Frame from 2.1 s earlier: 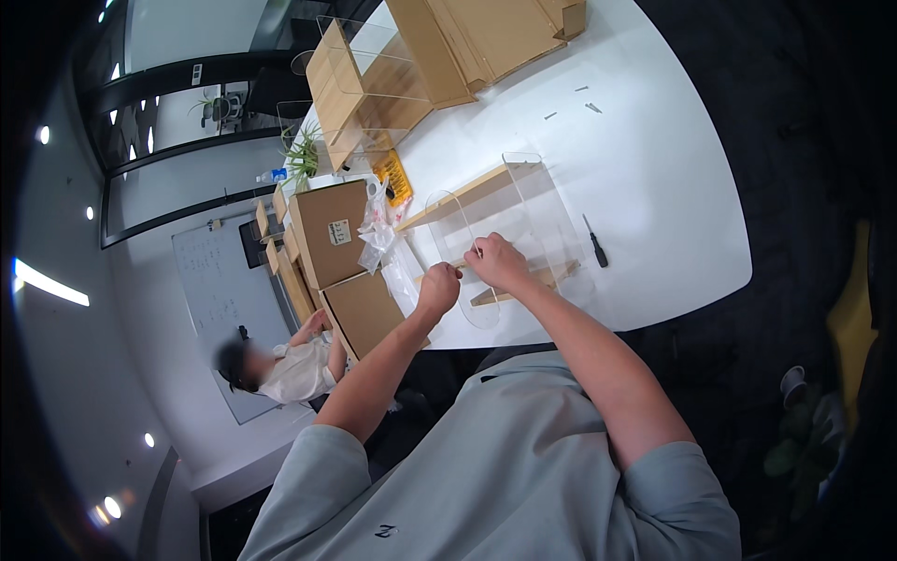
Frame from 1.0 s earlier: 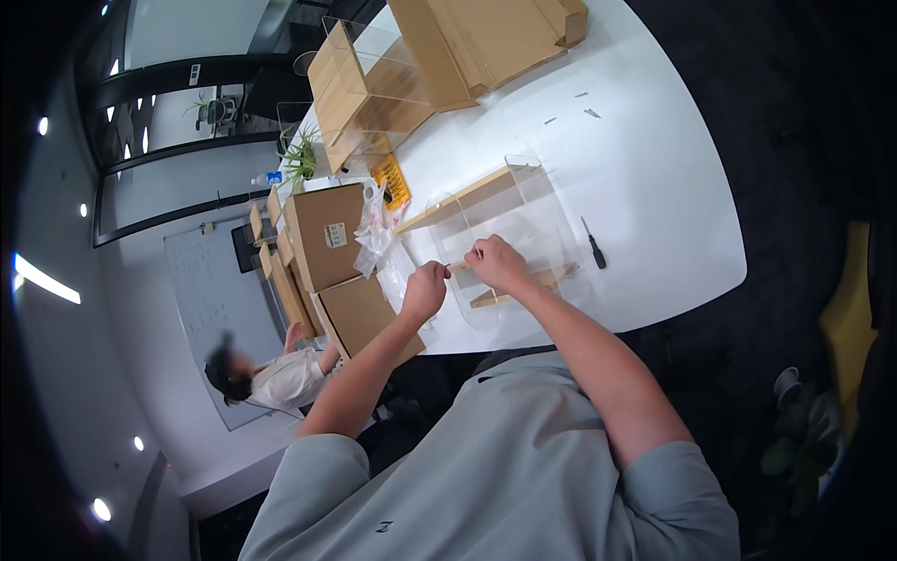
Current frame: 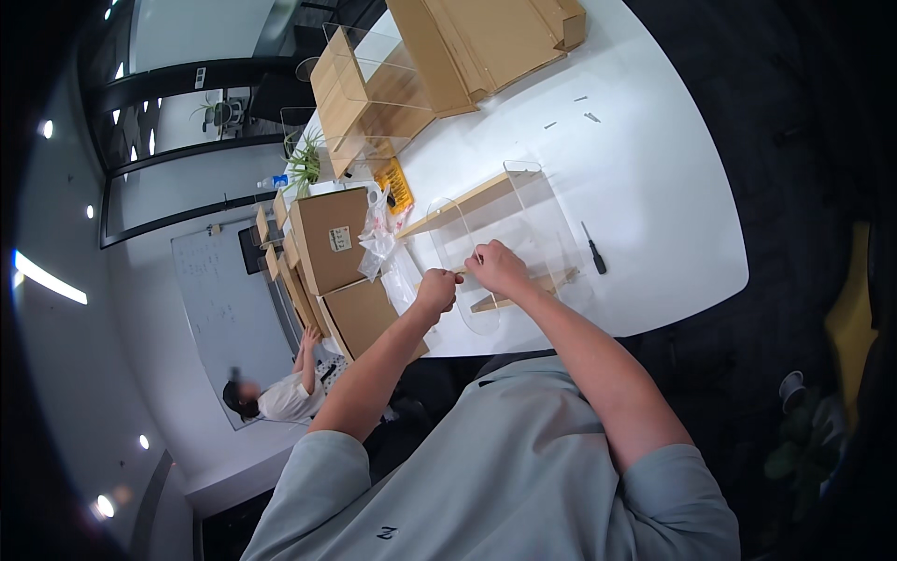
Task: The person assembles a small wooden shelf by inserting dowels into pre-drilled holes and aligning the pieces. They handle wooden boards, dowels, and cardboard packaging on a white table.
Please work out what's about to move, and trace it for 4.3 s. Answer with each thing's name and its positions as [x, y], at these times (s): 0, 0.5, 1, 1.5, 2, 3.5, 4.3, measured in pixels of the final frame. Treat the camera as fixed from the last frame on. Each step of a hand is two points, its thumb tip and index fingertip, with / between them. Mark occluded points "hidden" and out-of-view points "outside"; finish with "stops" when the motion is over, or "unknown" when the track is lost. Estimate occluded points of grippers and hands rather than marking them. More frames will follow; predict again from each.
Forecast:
small metal hand tool (hex key or screwdriver): [460, 275] [461, 275] [461, 274] [460, 274] [456, 275] [459, 273] [432, 217]
left hand: [452, 272]/[461, 282] [451, 279]/[461, 282] [453, 278]/[464, 280] [451, 283]/[447, 282] [445, 275]/[455, 284] [450, 286]/[447, 285] [426, 215]/[424, 227]
right hand: [472, 263]/[479, 265] [471, 263]/[479, 265] [471, 262]/[477, 264] [471, 261]/[478, 263] [472, 261]/[479, 265] [470, 263]/[480, 266] [469, 240]/[479, 245]

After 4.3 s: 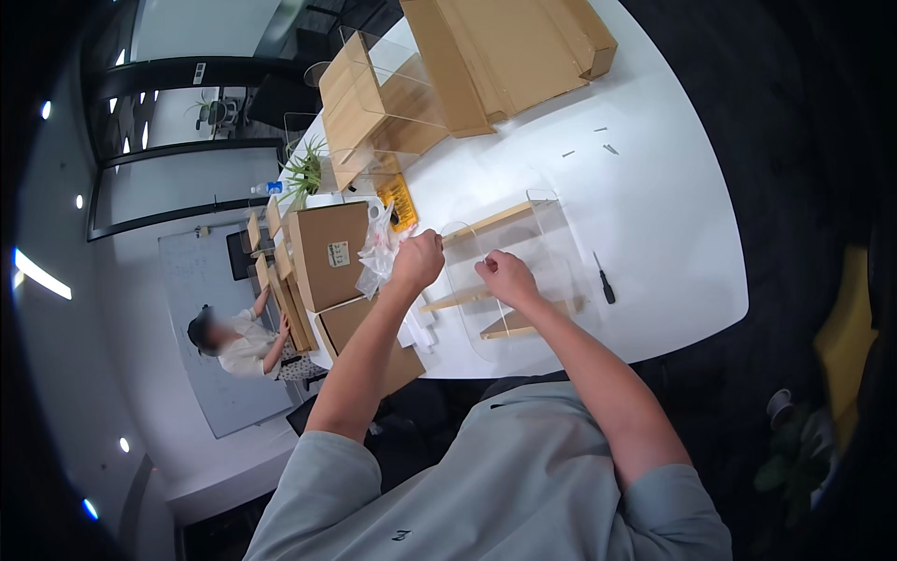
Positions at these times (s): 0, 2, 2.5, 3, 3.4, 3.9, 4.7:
right hand: [479, 265]/[488, 270] [470, 258]/[470, 265] stops

